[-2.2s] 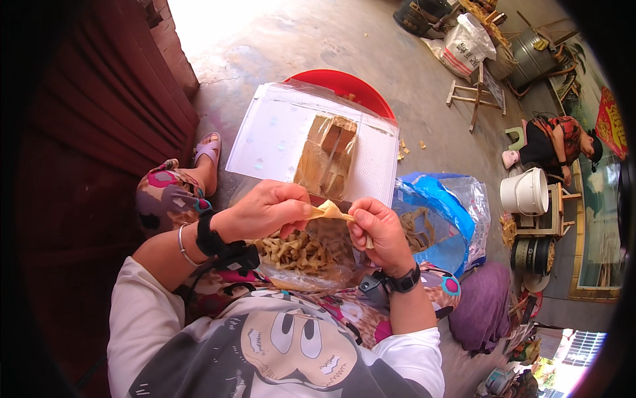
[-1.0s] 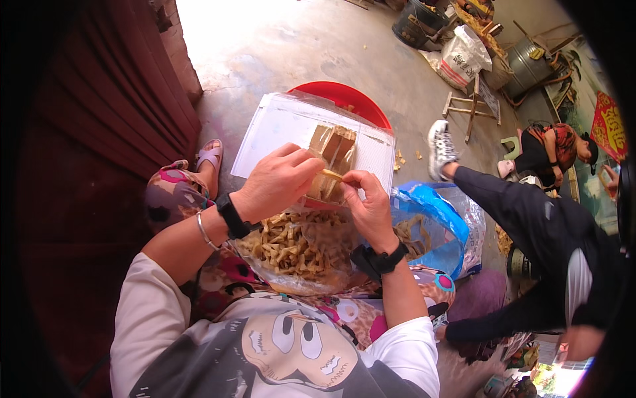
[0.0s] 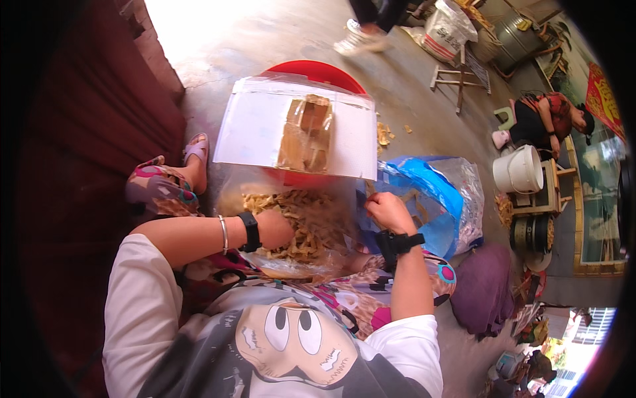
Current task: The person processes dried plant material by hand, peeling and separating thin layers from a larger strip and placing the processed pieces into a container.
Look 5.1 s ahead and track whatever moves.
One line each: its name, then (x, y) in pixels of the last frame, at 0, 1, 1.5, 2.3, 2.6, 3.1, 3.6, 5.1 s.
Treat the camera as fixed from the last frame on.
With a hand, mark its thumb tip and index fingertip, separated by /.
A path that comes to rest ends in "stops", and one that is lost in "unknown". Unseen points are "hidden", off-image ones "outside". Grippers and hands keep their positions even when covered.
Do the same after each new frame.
long tan dried strip: hidden hidden hidden (385, 201) (438, 201) (446, 208) (395, 205) (308, 187)
left hand: (279, 238)/(278, 237) (282, 260)/(281, 254) (287, 255)/(290, 248) (292, 268)/(291, 262) (287, 266)/(287, 259) (320, 235)/(318, 226) (327, 252)/(335, 233) (271, 174)/(276, 157)
right hand: (368, 205)/(367, 208) (383, 229)/(385, 226) (368, 231)/(377, 214) (386, 214)/(389, 210) (451, 199)/(450, 192) (484, 212)/(472, 195) (399, 220)/(401, 194) (332, 223)/(324, 220)

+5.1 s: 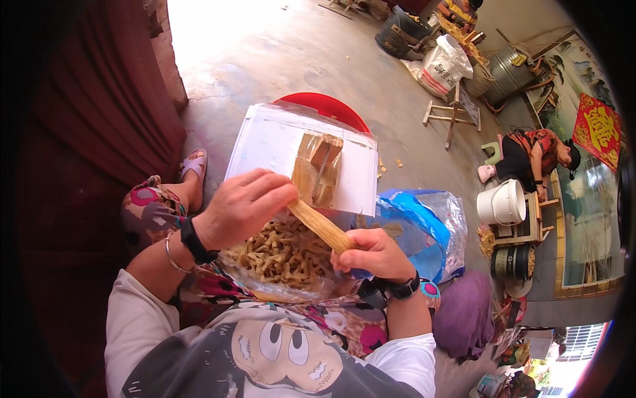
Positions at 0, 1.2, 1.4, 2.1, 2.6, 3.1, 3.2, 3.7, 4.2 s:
long tan dried strip: (320, 225) (314, 245) (315, 229) (318, 229) (315, 221) (322, 210) (322, 209) (314, 220) (312, 216)
left hand: (284, 209)/(293, 194) (305, 245)/(313, 237) (303, 235)/(305, 225) (301, 225)/(308, 213) (307, 222)/(299, 218) (310, 218)/(307, 201) (310, 218)/(308, 200) (310, 228)/(298, 224) (304, 220)/(296, 217)
right hand: (340, 259)/(332, 255) (321, 233)/(309, 221) (310, 237)/(309, 221) (318, 238)/(307, 225) (324, 231)/(314, 215) (329, 221)/(317, 205) (329, 220)/(318, 204) (325, 227)/(305, 219) (319, 228)/(305, 211)

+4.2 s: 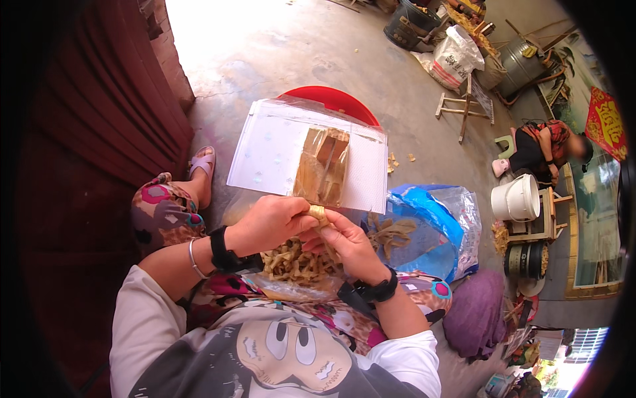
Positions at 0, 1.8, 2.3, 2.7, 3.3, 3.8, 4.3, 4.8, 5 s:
long tan dried strip: (318, 214) (325, 226) (320, 237) (322, 198) (337, 180) (319, 214) (340, 223) (342, 219) (338, 217)
left hand: (310, 219)/(302, 215) (299, 209)/(287, 228) (310, 230)/(304, 231) (294, 198)/(301, 190) (285, 181)/(289, 175) (284, 211)/(297, 199) (290, 215)/(297, 204) (315, 221)/(324, 217) (319, 233)/(329, 227)
right hand: (325, 227)/(312, 209) (347, 226)/(345, 235) (328, 230)/(329, 242) (343, 213)/(343, 211) (349, 191)/(349, 187) (331, 226)/(322, 235) (363, 247)/(342, 236) (334, 232)/(331, 213) (338, 226)/(332, 210)

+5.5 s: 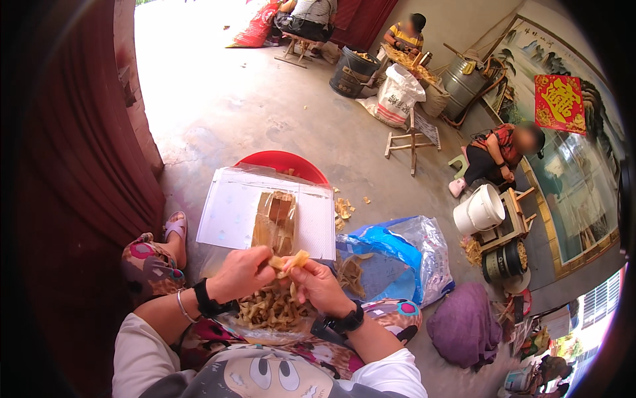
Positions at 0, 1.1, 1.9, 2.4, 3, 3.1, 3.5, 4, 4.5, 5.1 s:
long tan dried strip: (292, 262) (284, 272) (287, 282) (286, 288) (279, 274) (279, 256) (282, 245) (284, 269) (302, 259) (289, 265)
left hand: (272, 270)/(267, 263) (275, 278)/(270, 272) (273, 269)/(274, 273) (277, 285)/(274, 283) (256, 271)/(260, 266) (257, 256)/(262, 250) (252, 246)/(258, 237) (260, 262)/(270, 248) (282, 289)/(279, 295) (272, 270)/(279, 264)
right hand: (296, 266)/(284, 265) (291, 276)/(277, 271) (304, 279)/(300, 278) (292, 284)/(292, 283) (293, 280)/(291, 275) (298, 266)/(298, 260) (300, 248)/(301, 245) (291, 280)/(287, 284) (304, 279)/(297, 255) (299, 263)/(290, 262)

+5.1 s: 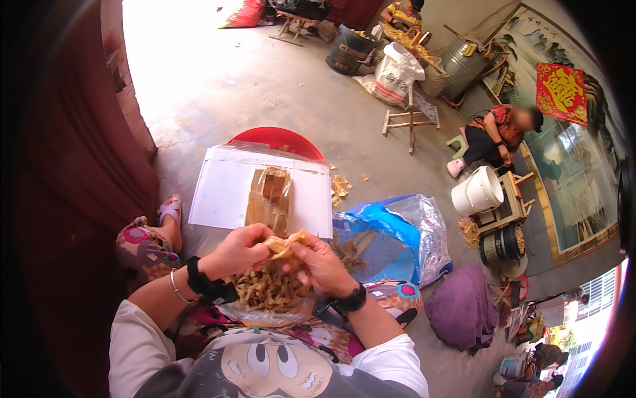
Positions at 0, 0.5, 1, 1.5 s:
right hand: (294, 242)/(286, 241) (277, 252)/(274, 244) (280, 253)/(272, 245) (298, 239)/(282, 243)

